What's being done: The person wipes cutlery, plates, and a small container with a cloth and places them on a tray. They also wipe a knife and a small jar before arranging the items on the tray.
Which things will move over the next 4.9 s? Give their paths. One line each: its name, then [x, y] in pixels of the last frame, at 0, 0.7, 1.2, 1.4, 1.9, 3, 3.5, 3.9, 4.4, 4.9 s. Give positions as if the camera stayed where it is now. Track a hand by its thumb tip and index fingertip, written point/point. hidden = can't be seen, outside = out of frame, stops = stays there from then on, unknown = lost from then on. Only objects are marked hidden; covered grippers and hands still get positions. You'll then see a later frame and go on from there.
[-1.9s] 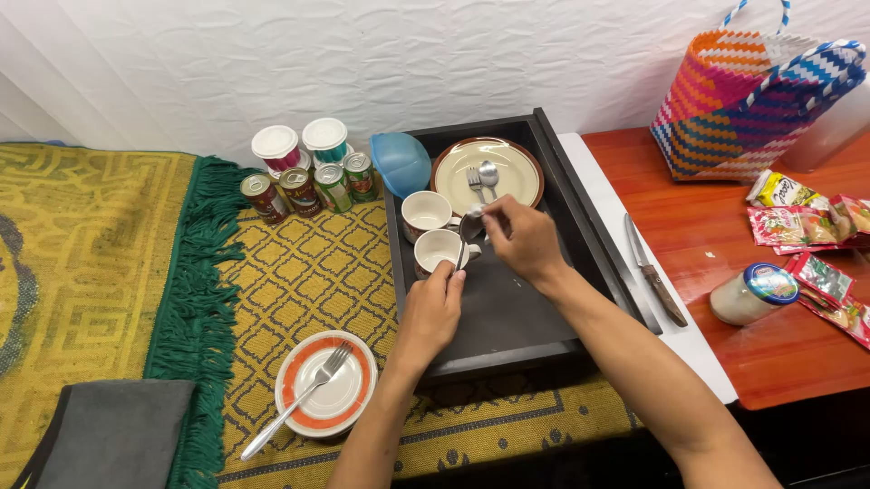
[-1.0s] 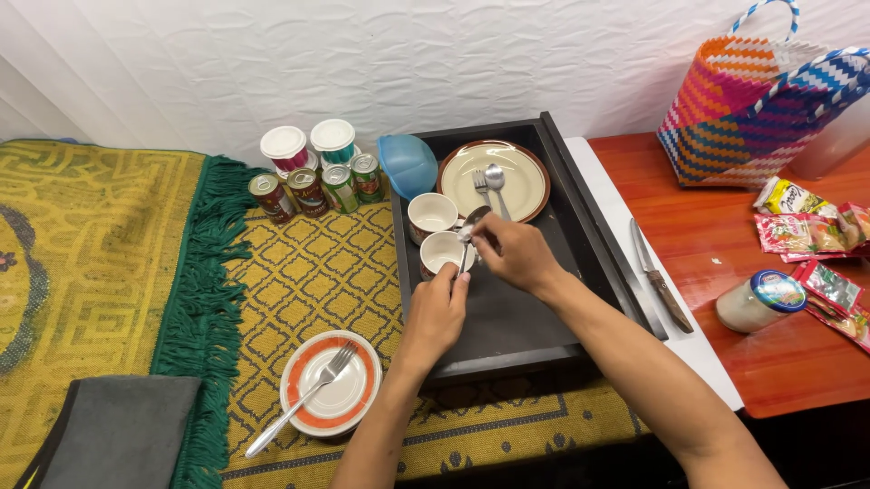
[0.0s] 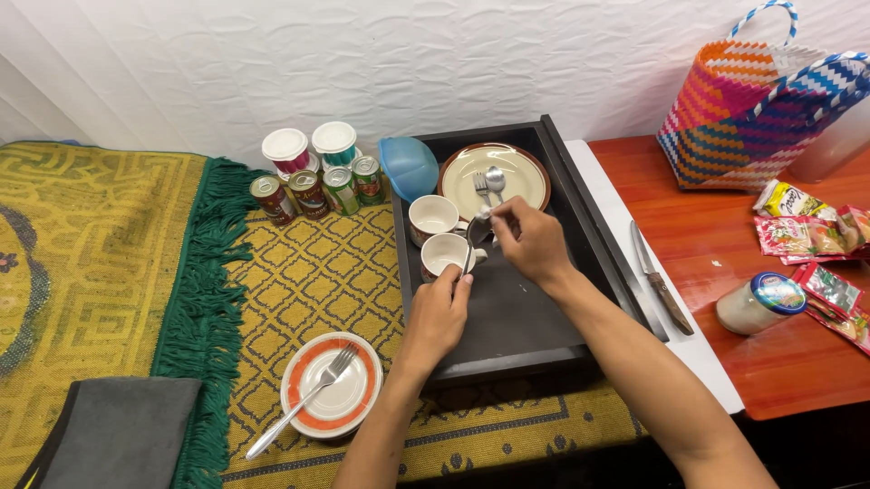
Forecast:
metal spoon: [470, 249] [468, 258] [443, 234] [477, 251] [479, 239] [473, 242] [468, 247] [472, 242] [473, 251] [471, 249]
small white wiping tissue: [487, 213] [466, 230] [489, 221] [506, 216] [473, 258] [468, 244] [464, 243] [466, 244] [480, 219] [471, 231]
left hand: [466, 276]/[464, 276] [467, 278]/[464, 280] [436, 264]/[445, 281] [460, 278]/[459, 281] [464, 266]/[466, 266] [457, 259]/[469, 266] [453, 260]/[463, 255] [461, 267]/[464, 269] [467, 273]/[468, 276] [467, 271]/[467, 273]
right hand: [493, 218]/[497, 213] [479, 231]/[479, 222] [500, 222]/[501, 213] [518, 218]/[515, 203] [487, 260]/[484, 257] [485, 246]/[478, 234] [479, 254]/[472, 243] [482, 247]/[481, 241] [493, 225]/[492, 218] [484, 234]/[484, 228]

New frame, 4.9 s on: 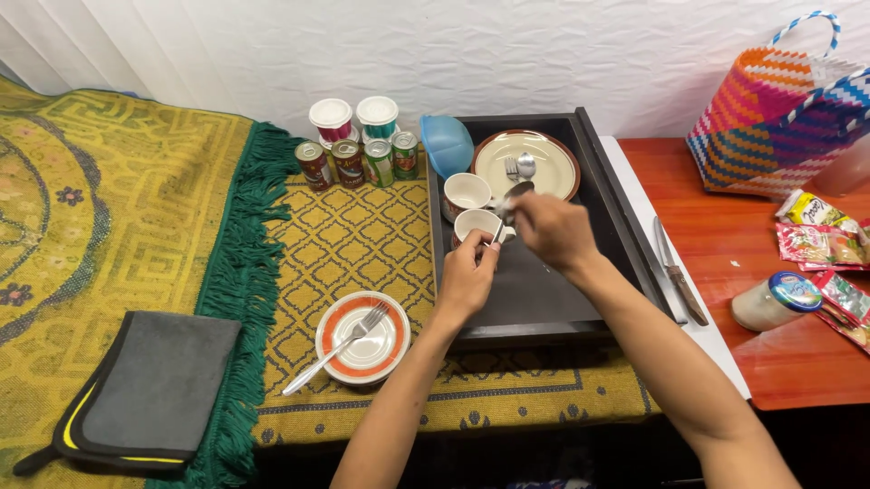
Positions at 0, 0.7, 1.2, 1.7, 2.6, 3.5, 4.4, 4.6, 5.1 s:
metal spoon: [502, 224] [504, 258] [496, 236] [555, 173] [545, 172] [537, 183] stops
small white wiping tissue: [504, 206] [524, 188] [508, 208] [582, 205] [551, 192] [519, 164] [416, 248] [493, 218] [496, 210]
metal fork: [337, 349] [337, 349] [337, 349] [337, 349] [337, 349] [337, 349] [313, 329] [361, 265] [509, 214]
left hand: [497, 244]/[496, 246] [493, 237]/[490, 247] [475, 219]/[478, 233] [528, 186]/[522, 196] [508, 200]/[504, 200] [442, 176]/[442, 170] [300, 337]/[298, 337] [341, 295]/[345, 295] [503, 249]/[500, 249]
right hand: [516, 210]/[517, 204] [536, 191]/[538, 184] [521, 212]/[522, 203] [587, 190]/[585, 191] [534, 170]/[556, 178] [529, 163]/[522, 153] [426, 249]/[422, 243] [502, 216]/[498, 212] [512, 214]/[516, 205]

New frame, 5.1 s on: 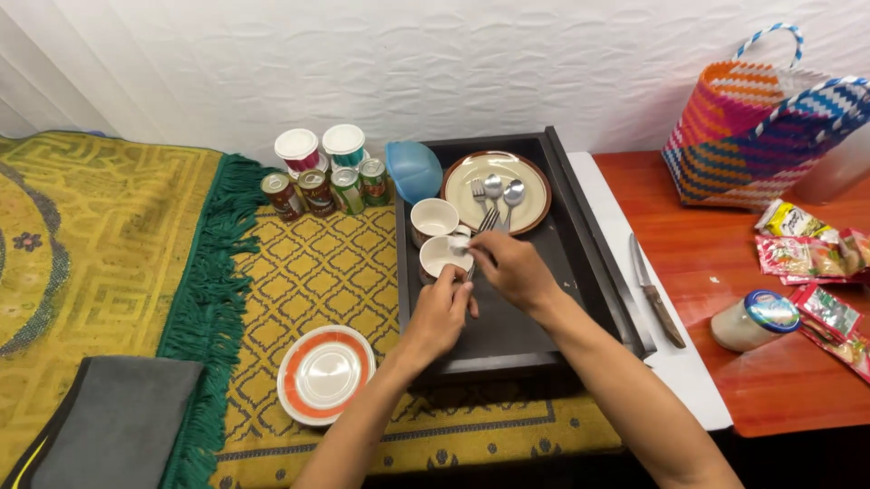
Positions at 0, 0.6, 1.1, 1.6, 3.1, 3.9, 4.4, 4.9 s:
small white wiping tissue: [459, 244] [468, 244] [465, 247] [481, 235] [450, 258] [451, 263] [470, 252] [454, 260]
metal fork: [472, 249] [466, 269] [468, 262] [471, 263] [474, 239] [469, 241] [480, 264] [465, 269]
left hand: [469, 283]/[467, 283] [461, 288]/[460, 289] [455, 288]/[454, 287] [457, 288]/[458, 288] [461, 292]/[454, 285] [458, 290]/[456, 283] [471, 300]/[465, 290] [451, 290]/[452, 280]
right hand: [475, 248]/[479, 239] [476, 247]/[480, 241] [473, 250]/[478, 245] [485, 241]/[491, 234] [463, 263]/[464, 258] [469, 271]/[458, 255] [484, 256]/[475, 238] [472, 259]/[463, 246]

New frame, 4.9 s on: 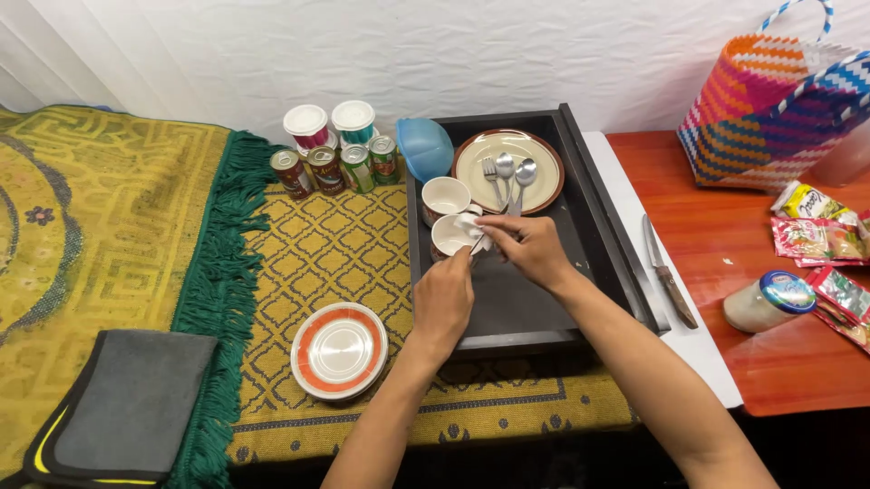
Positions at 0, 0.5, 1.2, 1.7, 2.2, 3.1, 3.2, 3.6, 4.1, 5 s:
small white wiping tissue: [472, 228] [500, 198] [483, 221] [490, 223] [494, 214] [520, 187] [515, 191] [512, 204] [543, 180] [480, 241]
metal fork: [484, 238] [498, 235] [498, 233] [493, 233] [498, 233] [495, 234] [493, 234] [498, 230] [503, 229] [494, 226]
left hand: [469, 259]/[469, 249] [481, 262]/[489, 266] [479, 262]/[485, 262] [481, 258]/[486, 259] [488, 257]/[492, 257] [474, 262]/[479, 261] [473, 261]/[477, 262] [475, 261]/[479, 264] [476, 261]/[480, 264] [474, 258]/[476, 255]
right hand: [490, 228]/[481, 215] [518, 204]/[516, 190] [501, 227]/[498, 212] [505, 225]/[506, 213] [508, 227]/[509, 215] [527, 194]/[529, 189] [522, 201]/[525, 197] [531, 202]/[523, 193] [540, 187]/[551, 170] [486, 244]/[485, 231]

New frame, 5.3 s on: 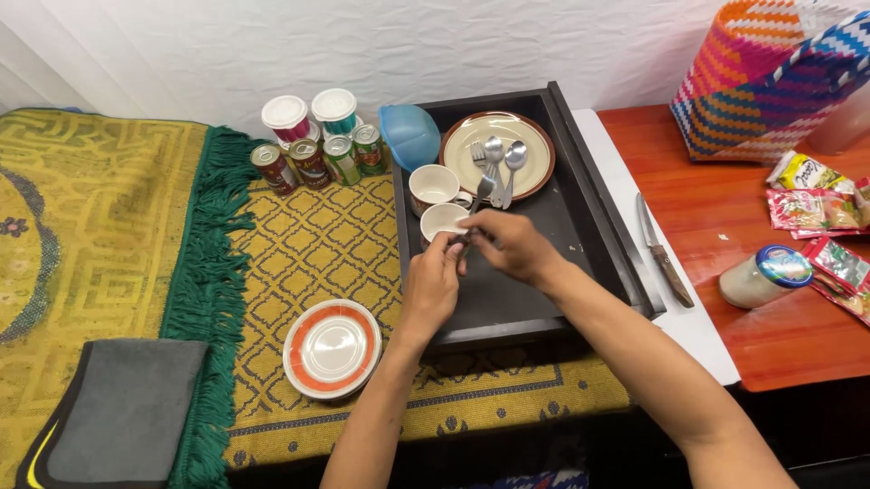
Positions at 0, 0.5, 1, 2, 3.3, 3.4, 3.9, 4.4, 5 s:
small white wiping tissue: [462, 228] [496, 201] [493, 188] [472, 209] [524, 174] [508, 188] [516, 178] [511, 194] [509, 185]
metal fork: [473, 213] [481, 210] [481, 202] [484, 192] [489, 210] [487, 206] [486, 205] [493, 210] [490, 201]
right hand: [474, 232]/[466, 217] [497, 201]/[488, 191] [495, 201]/[492, 182] [477, 213]/[472, 200] [524, 177]/[530, 170] [513, 185]/[518, 177] [521, 179]/[525, 173] [504, 190]/[506, 187] [505, 190]/[496, 177]

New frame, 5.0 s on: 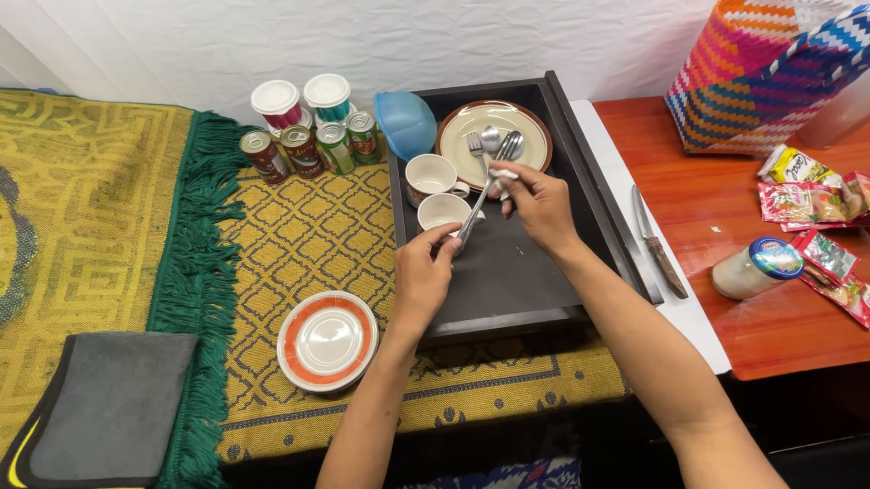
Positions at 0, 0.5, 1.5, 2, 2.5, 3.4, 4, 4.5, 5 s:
small white wiping tissue: [503, 177] [486, 190] [479, 185] [555, 145] [523, 184] [512, 180] [349, 321] [350, 334] hidden
metal fork: [484, 193] [480, 200] [477, 202] [491, 201] [473, 150] [463, 170] stops
white saucer with orange band: [328, 340] [328, 340] [328, 340] [328, 340] [328, 340] [328, 340] [330, 344] [302, 341] [408, 244]
left hand: [458, 243]/[458, 226] [457, 244]/[456, 231] [458, 246]/[459, 228] [462, 240]/[464, 224] [458, 166]/[457, 168] [438, 177]/[428, 166] [310, 353]/[285, 333] [275, 330]/[269, 336] [357, 224]/[382, 225]
right hand: [500, 182]/[490, 169] [484, 197]/[486, 192] [483, 195]/[485, 186] [559, 138]/[561, 142] [522, 180]/[530, 180] [512, 175]/[521, 170] [349, 329]/[346, 320] [343, 331]/[345, 319] [413, 277]/[421, 272]

